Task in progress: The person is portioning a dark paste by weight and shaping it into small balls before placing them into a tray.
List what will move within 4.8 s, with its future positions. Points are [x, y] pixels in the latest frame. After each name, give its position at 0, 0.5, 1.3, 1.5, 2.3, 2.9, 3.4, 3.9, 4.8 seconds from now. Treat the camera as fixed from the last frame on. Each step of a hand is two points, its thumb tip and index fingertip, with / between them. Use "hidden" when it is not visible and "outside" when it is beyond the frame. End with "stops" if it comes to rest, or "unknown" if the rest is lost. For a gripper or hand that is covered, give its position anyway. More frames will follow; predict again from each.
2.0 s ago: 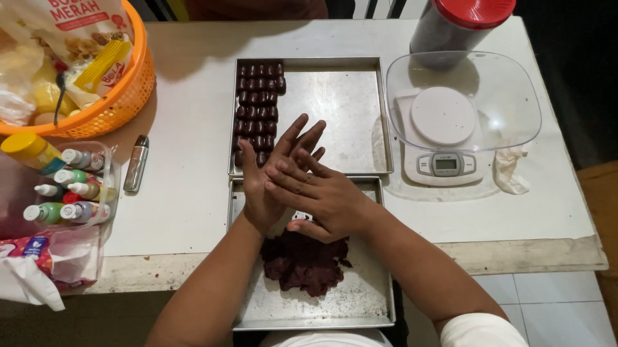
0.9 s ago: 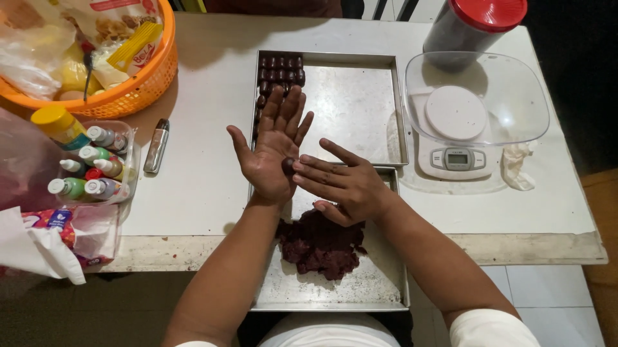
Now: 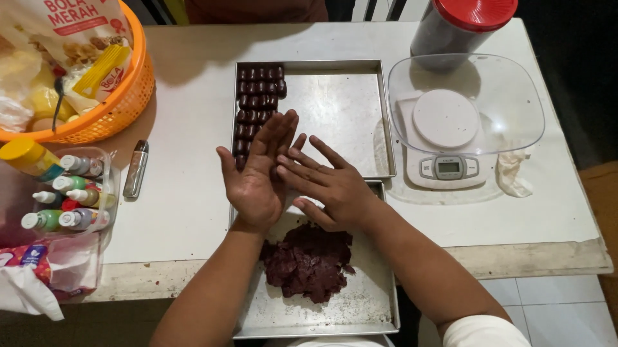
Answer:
small dark paste oval: hidden hidden hidden [264, 189] hidden hidden [275, 174] stops
left hand: [214, 154]/[277, 113] [208, 154]/[275, 110] [195, 154]/[253, 106] [200, 153]/[260, 107] [194, 155]/[252, 105] [195, 154]/[252, 106] [197, 154]/[254, 107] [195, 155]/[249, 110] [206, 149]/[267, 107]
right hand: [292, 199]/[274, 171] [289, 228]/[267, 208] [284, 210]/[261, 189] [285, 228]/[261, 205] [287, 219]/[264, 190] [286, 224]/[263, 188] [287, 199]/[271, 160] [283, 239]/[260, 206] [281, 208]/[266, 163]

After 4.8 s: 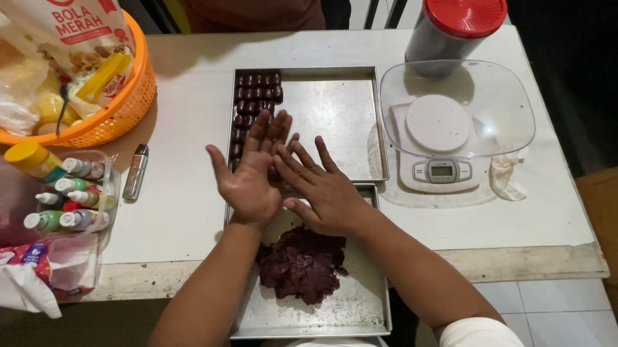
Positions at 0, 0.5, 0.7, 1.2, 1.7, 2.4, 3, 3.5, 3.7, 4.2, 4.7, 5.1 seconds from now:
small dark paste oval: [274, 173] [284, 172] [268, 182] [269, 179] [270, 177] hidden hidden [264, 171] [262, 175] [257, 186] [272, 167] hidden
left hand: [207, 152]/[267, 112] [224, 151]/[286, 114] [197, 154]/[255, 109] [234, 143]/[291, 120] [215, 156]/[273, 120] [259, 156]/[311, 135] [218, 147]/[275, 111] [179, 159]/[235, 107] [191, 154]/[247, 106] [189, 155]/[245, 105] [193, 160]/[251, 109] [215, 151]/[277, 113]
right hand: [280, 211]/[266, 166] [285, 207]/[274, 163] [285, 207]/[268, 175] [276, 236]/[251, 206] [286, 196]/[268, 163] [290, 193]/[276, 168] [279, 226]/[261, 209] [282, 202]/[260, 168] [278, 226]/[255, 190] [281, 231]/[258, 191] [286, 198]/[272, 161] [277, 239]/[255, 195]

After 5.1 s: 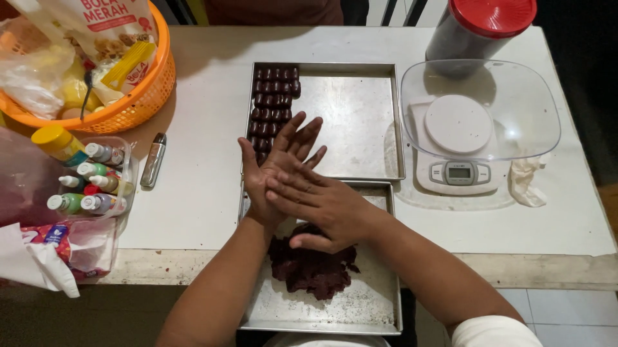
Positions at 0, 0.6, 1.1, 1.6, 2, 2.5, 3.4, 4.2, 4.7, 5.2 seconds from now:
small dark paste oval: hidden hidden hidden [271, 179] [290, 174] [311, 168] [304, 120] [295, 103] stops
left hand: [230, 144]/[293, 109] [227, 140]/[290, 106] [222, 141]/[286, 106] [225, 139]/[287, 103] [229, 137]/[290, 106] [269, 130]/[319, 123] [218, 142]/[230, 141] [215, 143]/[231, 140] [219, 145]/[237, 143] [266, 179]/[274, 173]
right hand: [288, 235]/[268, 189] [287, 214]/[271, 176] [286, 210]/[270, 172] [285, 219]/[267, 177] [288, 200]/[274, 159] [298, 182]/[294, 150] [303, 131]/[304, 119] [294, 116]/[301, 96] [305, 255]/[302, 221] [342, 262]/[334, 225]

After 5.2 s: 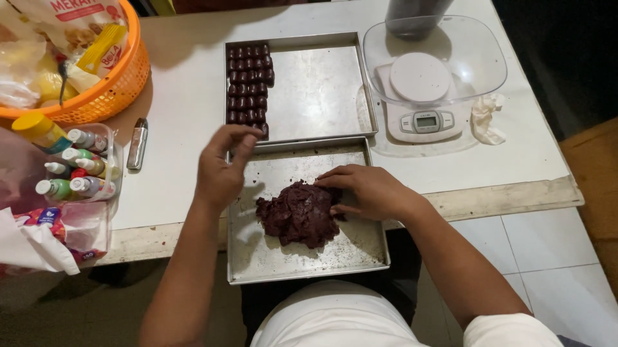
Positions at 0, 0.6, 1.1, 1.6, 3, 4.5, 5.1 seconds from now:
small dark paste lump: hidden hidden hidden hidden [343, 191] [299, 146] [297, 146]
left hand: [249, 139]/[256, 134] [331, 233]/[327, 189] [320, 216]/[316, 172] [306, 199]/[298, 161] [308, 193]/[309, 174] [296, 153]/[296, 140] [291, 149]/[292, 140]
right hand: [332, 216]/[320, 184] [338, 209]/[327, 185] [336, 191]/[329, 179] [326, 208]/[323, 188] [341, 196]/[336, 181] [303, 145]/[300, 137] [298, 152]/[296, 138]

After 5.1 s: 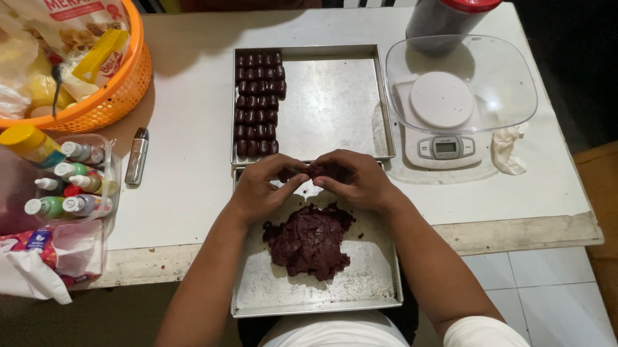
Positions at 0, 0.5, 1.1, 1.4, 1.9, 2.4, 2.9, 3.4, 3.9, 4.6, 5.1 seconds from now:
small dark paste lump: [313, 172] [311, 176] [314, 177] [317, 182] [317, 174] [317, 174] [316, 174] [316, 173] [314, 172] [448, 100] [448, 100]
left hand: [306, 174]/[308, 165] [308, 181]/[310, 171] [311, 184]/[313, 174] [318, 190]/[312, 177] [313, 183]/[313, 173] [314, 184]/[314, 172] [307, 183]/[305, 180] [311, 179]/[307, 176] [310, 178]/[306, 171] [311, 177]/[306, 177] [316, 183]/[310, 181]
right hand: [313, 178]/[312, 162] [312, 183]/[309, 165] [315, 177]/[315, 172] [316, 175]/[319, 178] [313, 185]/[317, 178] [315, 181]/[317, 178] [318, 181]/[315, 173] [319, 183]/[312, 166] [323, 176]/[322, 159] [366, 148]/[365, 130] [319, 188]/[316, 182]

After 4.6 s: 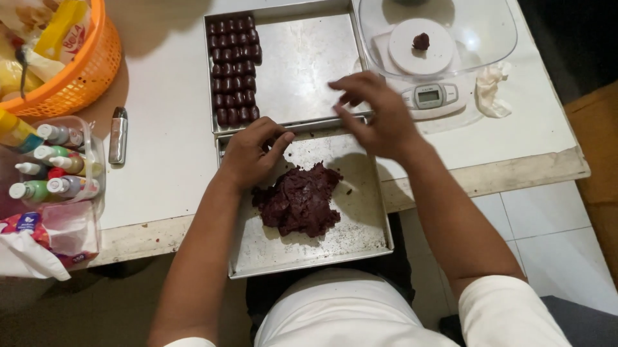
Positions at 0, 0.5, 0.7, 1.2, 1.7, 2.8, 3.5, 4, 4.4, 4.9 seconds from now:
small dark paste lump: [421, 42] [421, 42] [421, 42] [423, 46] hidden hidden hidden [260, 96] [268, 99] hidden
tiny dark paste scrap: hidden [295, 143] [298, 146] [307, 158] [304, 154] [304, 154] [304, 154] [304, 154] [304, 154] hidden
left hand: [293, 137]/[289, 139] [298, 142]/[292, 142] [300, 148]/[296, 140] [300, 153]/[297, 135] [222, 50]/[270, 38] [175, 70]/[221, 23] [180, 66]/[229, 24] [230, 49]/[282, 48] [238, 49]/[287, 55] [195, 58]/[251, 31]
right hand: [342, 99]/[339, 80] [301, 146]/[297, 140] [318, 123]/[315, 117] [417, 53]/[418, 45] [262, 105]/[250, 88] [261, 140]/[239, 100] [266, 134]/[244, 96] [262, 116]/[253, 85] [265, 117]/[259, 93] [262, 140]/[245, 97]

